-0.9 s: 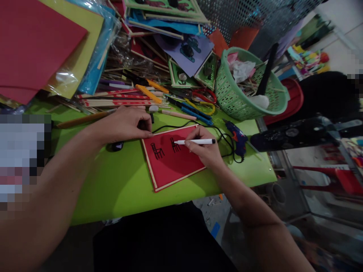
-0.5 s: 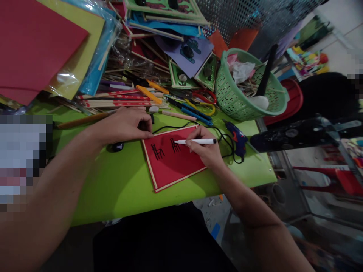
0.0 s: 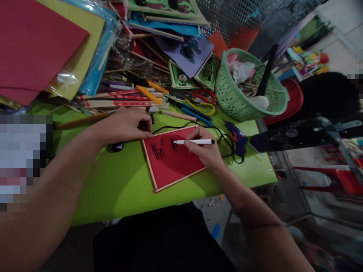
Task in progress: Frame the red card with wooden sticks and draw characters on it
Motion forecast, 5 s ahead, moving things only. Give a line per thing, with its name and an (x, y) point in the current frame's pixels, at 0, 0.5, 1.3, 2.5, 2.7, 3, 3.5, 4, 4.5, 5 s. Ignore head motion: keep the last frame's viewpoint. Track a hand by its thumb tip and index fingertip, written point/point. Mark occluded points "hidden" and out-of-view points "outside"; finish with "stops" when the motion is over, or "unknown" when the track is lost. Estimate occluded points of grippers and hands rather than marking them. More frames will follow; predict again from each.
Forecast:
white marker pen: (195, 142) (196, 141) (195, 141) (231, 133) stops
left hand: (152, 136)/(147, 133) (152, 135)/(147, 133) (152, 136)/(147, 133) (153, 132)/(147, 133) (152, 131)/(148, 129) (154, 130)/(151, 130) (153, 129)/(151, 127) (154, 135)/(149, 134) (151, 134)/(148, 135) (155, 135)/(154, 134)
right hand: (184, 141)/(189, 142) (185, 140)/(190, 142) (185, 140)/(191, 141) (226, 126)/(223, 129) stops

